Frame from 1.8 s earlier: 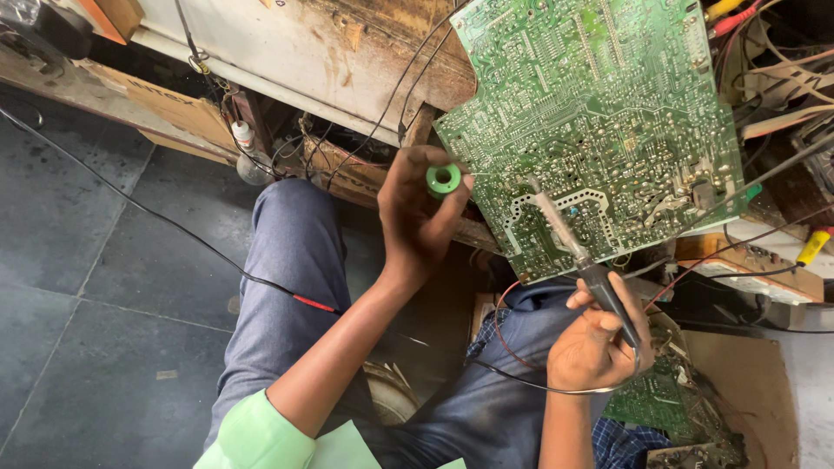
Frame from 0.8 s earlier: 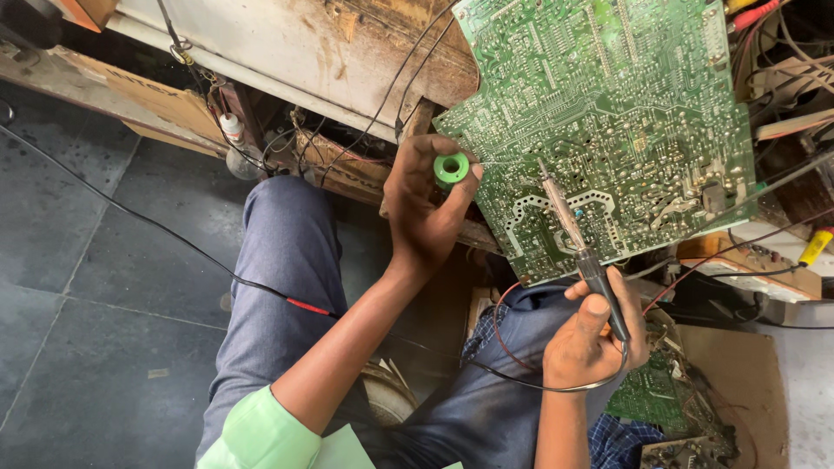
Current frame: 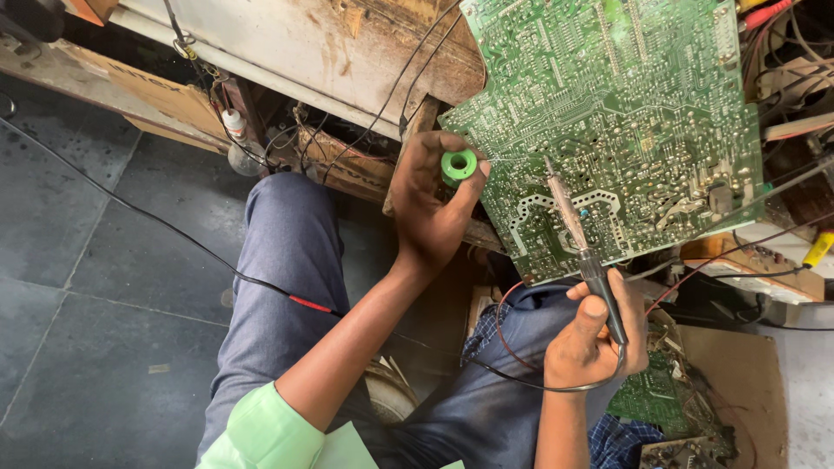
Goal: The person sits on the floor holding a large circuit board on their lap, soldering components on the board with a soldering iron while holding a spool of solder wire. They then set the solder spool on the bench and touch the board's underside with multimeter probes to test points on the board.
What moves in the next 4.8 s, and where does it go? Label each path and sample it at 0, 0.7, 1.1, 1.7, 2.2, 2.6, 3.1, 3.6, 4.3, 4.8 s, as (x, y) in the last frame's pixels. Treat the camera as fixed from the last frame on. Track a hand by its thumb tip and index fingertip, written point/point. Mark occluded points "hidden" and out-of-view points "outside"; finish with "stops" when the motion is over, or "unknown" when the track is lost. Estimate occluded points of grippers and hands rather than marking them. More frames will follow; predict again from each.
green solder wire spool: (459, 164) (425, 157) (432, 164) (443, 174) stops
left hand: (483, 168)/(461, 150) (451, 146)/(438, 134) (463, 167)/(473, 131) (489, 160)/(501, 124) (491, 158)/(501, 121) (491, 157)/(500, 119) (491, 158)/(501, 117) (491, 158)/(497, 118) (492, 158)/(493, 116) (494, 159)/(503, 125)

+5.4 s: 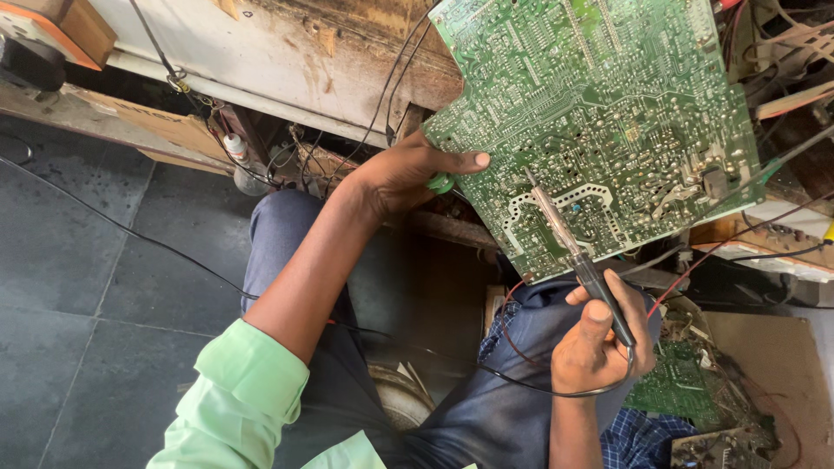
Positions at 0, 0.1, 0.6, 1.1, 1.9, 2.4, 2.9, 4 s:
right hand: (600, 306)/(608, 275) (600, 307)/(607, 276) (595, 308)/(607, 274) (598, 307)/(606, 274) (584, 308)/(598, 277) (579, 306)/(594, 278) (593, 310)/(605, 280) (594, 307)/(606, 274)

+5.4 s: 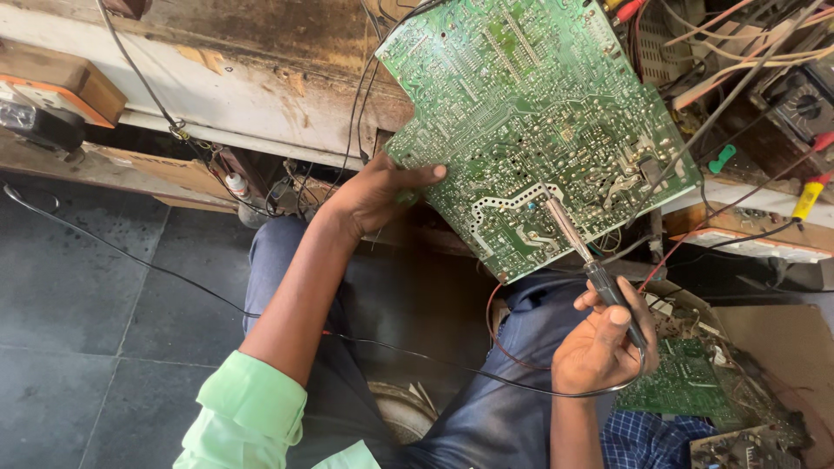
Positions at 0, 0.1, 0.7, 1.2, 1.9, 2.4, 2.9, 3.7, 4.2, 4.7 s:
soldering iron with black handle: (596, 270) (595, 269) (585, 269) (581, 265) (582, 268) (583, 270) (580, 269) stops
green solder wire spool: (408, 198) (396, 209) (323, 278) (357, 248) (375, 266) (373, 268) (370, 266) (397, 223) (397, 221) (403, 216)
left hand: (440, 174)/(447, 139) (437, 174)/(445, 139) (314, 226)/(320, 239) (371, 252)/(361, 234) (394, 261)/(390, 256) (394, 261)/(388, 258) (391, 258)/(384, 256) (432, 214)/(424, 209) stops
right hand: (620, 311)/(621, 279) (622, 311)/(623, 279) (611, 314)/(612, 280) (605, 313)/(610, 276) (609, 313)/(610, 277) (611, 317)/(609, 281) (607, 316)/(604, 280) stops

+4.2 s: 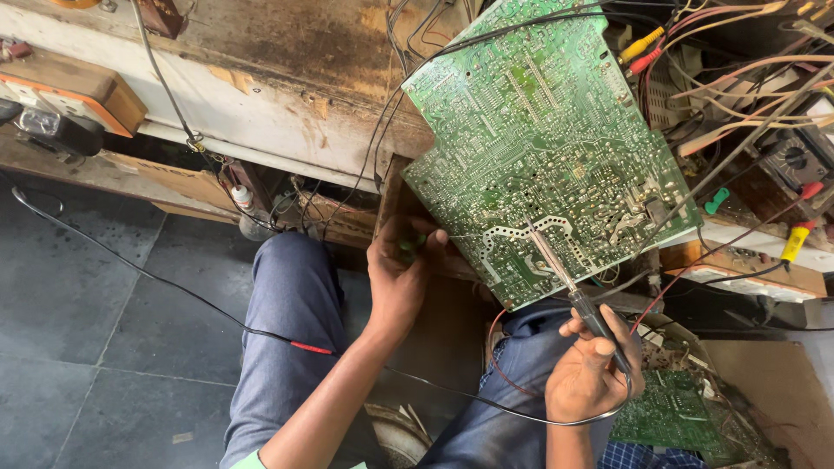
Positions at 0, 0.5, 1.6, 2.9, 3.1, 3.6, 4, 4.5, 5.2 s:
green solder wire spool: (408, 246) (413, 241) (418, 250) (426, 256) (426, 257) (424, 262) (419, 262) (415, 262) (412, 264)
left hand: (443, 234)/(434, 236) (443, 236)/(432, 231) (447, 246)/(433, 241) (454, 254)/(444, 249) (454, 253)/(446, 250) (451, 257)/(441, 251) (447, 257)/(436, 255) (440, 258)/(431, 254) (436, 258)/(428, 253)
right hand: (604, 346)/(608, 310) (608, 346)/(605, 310) (642, 343)/(616, 309) (638, 331)/(608, 298) (637, 331)/(607, 298) (631, 335)/(604, 299) (625, 335)/(602, 300) (619, 337)/(598, 303) (616, 339)/(596, 305)

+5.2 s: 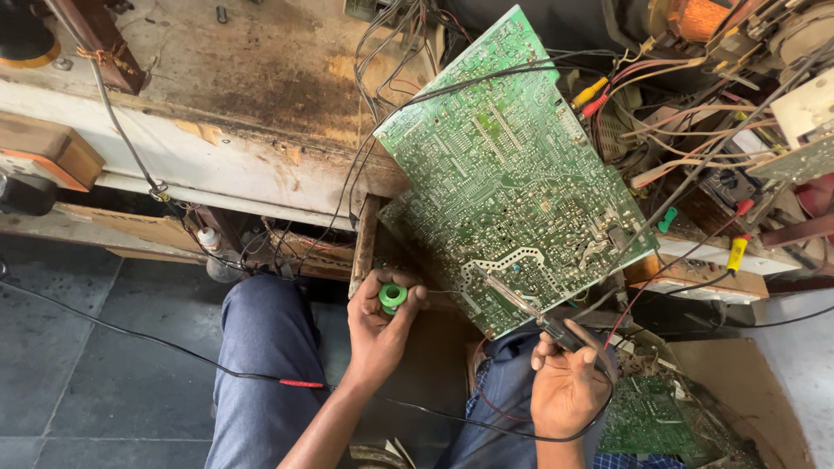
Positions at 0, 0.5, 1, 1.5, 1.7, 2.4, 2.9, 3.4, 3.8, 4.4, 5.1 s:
soldering iron with black handle: (550, 324) (591, 310) (637, 264) (680, 215) (660, 221) (647, 237) (385, 237) outside outside outside hidden
green solder wire spool: (392, 298) (384, 290) (381, 290) (378, 286) (378, 288) (377, 290) (146, 252) outside outside outside outside
left hand: (416, 291)/(408, 286) (411, 281)/(400, 278) (407, 279)/(397, 276) (403, 276)/(394, 273) (403, 277)/(394, 276) (410, 281)/(398, 282) (415, 310)/(411, 275) outside outside outside (275, 102)/(269, 100)
right hand: (593, 358)/(572, 325) (637, 348)/(605, 313) (691, 304)/(664, 275) (752, 244)/(718, 238) (729, 244)/(697, 239) (709, 253)/(677, 256) (411, 298)/(423, 235) (396, 335)/(389, 295) (398, 332)/(392, 300) (378, 348)/(367, 324) (539, 409)/(537, 388)

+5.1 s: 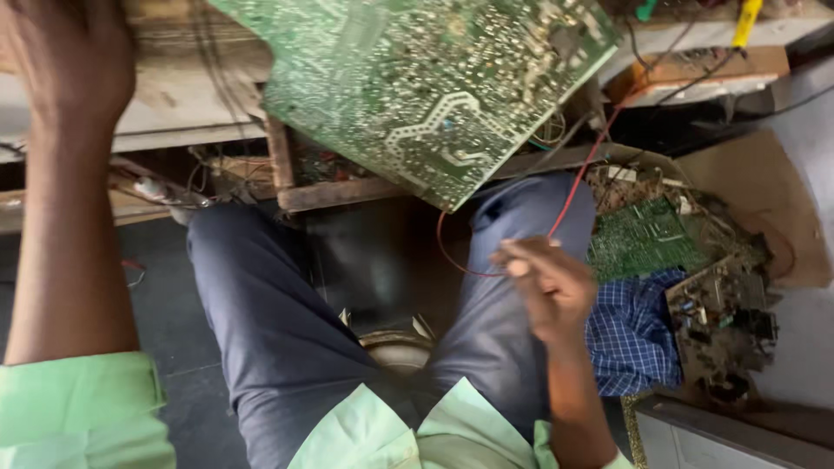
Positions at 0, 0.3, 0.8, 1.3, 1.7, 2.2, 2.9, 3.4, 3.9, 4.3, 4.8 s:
red multimeter probe: hidden (533, 135) (544, 121) (587, 154) (525, 204) (563, 170) (583, 78) (576, 78) (573, 83) stops
right hand: (512, 260)/(508, 241) (563, 233)/(568, 218) (536, 155)/(535, 134) (604, 174)/(605, 163) (568, 233)/(562, 216) (518, 163)/(518, 137) (543, 55)/(550, 35) (531, 58)/(542, 29) (524, 59)/(537, 34) (532, 53)/(539, 36) (521, 59)/(534, 37)

